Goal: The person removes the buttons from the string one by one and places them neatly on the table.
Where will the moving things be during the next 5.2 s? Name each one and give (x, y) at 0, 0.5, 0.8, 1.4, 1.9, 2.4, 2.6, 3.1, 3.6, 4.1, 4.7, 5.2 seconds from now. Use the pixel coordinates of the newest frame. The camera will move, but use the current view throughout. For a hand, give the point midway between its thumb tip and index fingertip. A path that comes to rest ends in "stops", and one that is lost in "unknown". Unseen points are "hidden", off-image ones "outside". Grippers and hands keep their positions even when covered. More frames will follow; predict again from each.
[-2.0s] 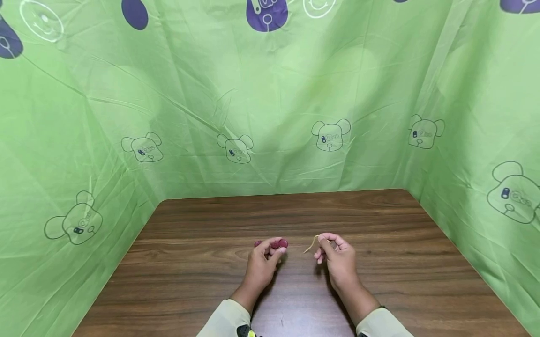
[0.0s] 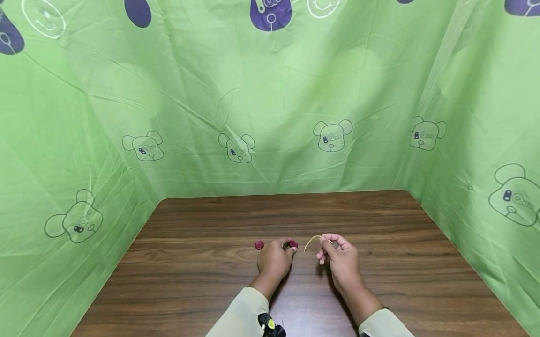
yellow string: (315, 237) (312, 237) (311, 239) (307, 241) (309, 243) (308, 249) stops
left hand: (293, 247) (292, 246) (293, 246) (292, 253) (292, 253) (292, 255) (292, 255) (296, 257) (298, 258) (298, 260) (296, 259) (293, 257)
right hand: (321, 241) (317, 242) (314, 244) (309, 248) (309, 246) (304, 247) (303, 249) (300, 253) (297, 258) (298, 258) (302, 258) (303, 256)

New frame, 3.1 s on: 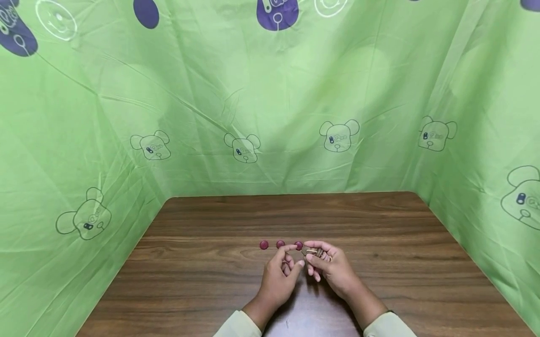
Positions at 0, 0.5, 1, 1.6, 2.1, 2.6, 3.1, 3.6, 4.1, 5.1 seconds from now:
gray button: (305, 251) (302, 255) (302, 255) (301, 254) (296, 253) (294, 249) (286, 247) (274, 248) (267, 248) (263, 252)
left hand: (300, 258) (303, 259) (303, 261) (301, 260) (297, 257) (295, 253) (287, 251) (273, 252) (267, 253) (262, 255)

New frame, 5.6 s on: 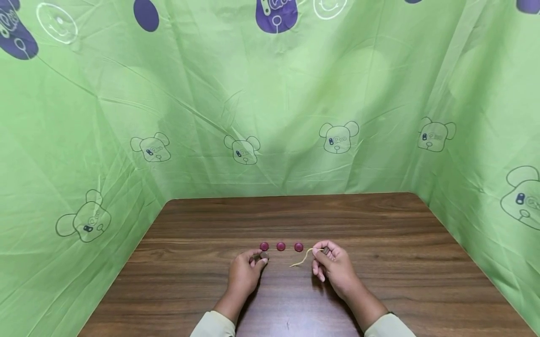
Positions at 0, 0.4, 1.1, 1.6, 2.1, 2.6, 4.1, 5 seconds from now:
left hand: (263, 259) (263, 261) (262, 261) (262, 260) (262, 261) (262, 260) (281, 261) (293, 267)
right hand: (312, 254) (312, 253) (309, 255) (310, 252) (313, 250) (313, 251) (304, 258) (299, 266)

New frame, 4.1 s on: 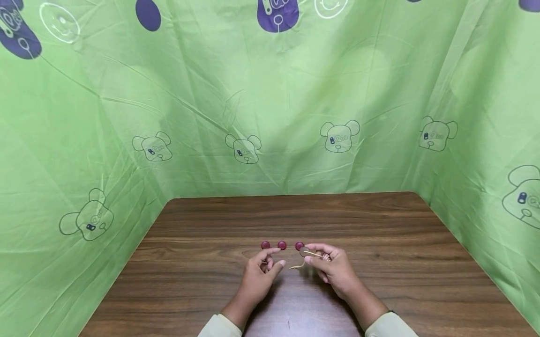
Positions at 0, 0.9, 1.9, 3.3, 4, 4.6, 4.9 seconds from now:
gray button: (304, 252) (298, 259) (296, 262) (291, 259) (288, 254) (285, 253) (283, 251)
yellow string: (311, 255) (310, 261) (310, 263) (310, 257) (315, 253) (327, 251) (326, 251)
left hand: (282, 260) (294, 266) (295, 267) (290, 264) (285, 258) stops
right hand: (305, 257) (300, 264) (299, 268) (310, 261) (322, 258) stops

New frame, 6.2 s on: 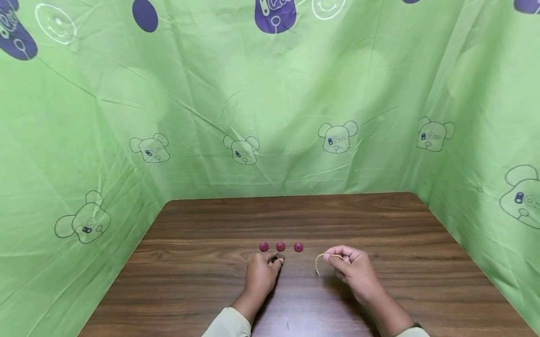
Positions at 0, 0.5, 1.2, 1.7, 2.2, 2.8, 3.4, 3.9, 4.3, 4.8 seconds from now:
gray button: hidden hidden hidden hidden (317, 261) (312, 266) (307, 270) stops
yellow string: (324, 255) (323, 255) (324, 257) (326, 262) (330, 261) (328, 265) stops
left hand: (281, 261) (281, 263) (280, 262) (277, 265) (280, 258) (300, 268) (306, 275) stops
right hand: (325, 259) (323, 260) (324, 260) (320, 260) (317, 264) (313, 270) (309, 275) (309, 274) (310, 274) (313, 272)

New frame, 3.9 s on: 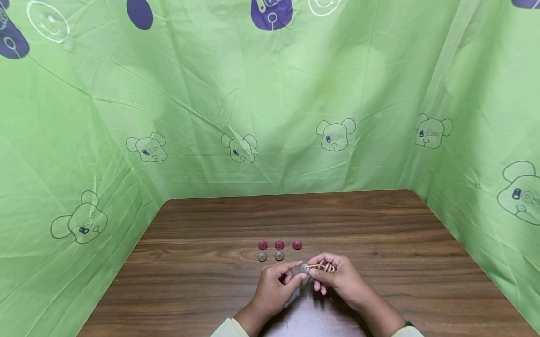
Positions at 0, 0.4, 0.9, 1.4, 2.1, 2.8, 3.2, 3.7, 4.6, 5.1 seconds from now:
gray button: (305, 268) (306, 268) (303, 266) (298, 262) (294, 258) (290, 256) (288, 254) (286, 253) (288, 250) (296, 251)
yellow string: (321, 267) (323, 266) (323, 263) (321, 261) (322, 257) (323, 252) (324, 250) (328, 247) (333, 250) (333, 249)
left hand: (305, 273) (305, 274) (302, 271) (298, 267) (294, 262) (291, 260) (289, 259) (286, 258) (287, 254) (296, 255)
right hand: (307, 273) (309, 272) (312, 270) (314, 267) (317, 263) (324, 257) (327, 254) (333, 250) stops

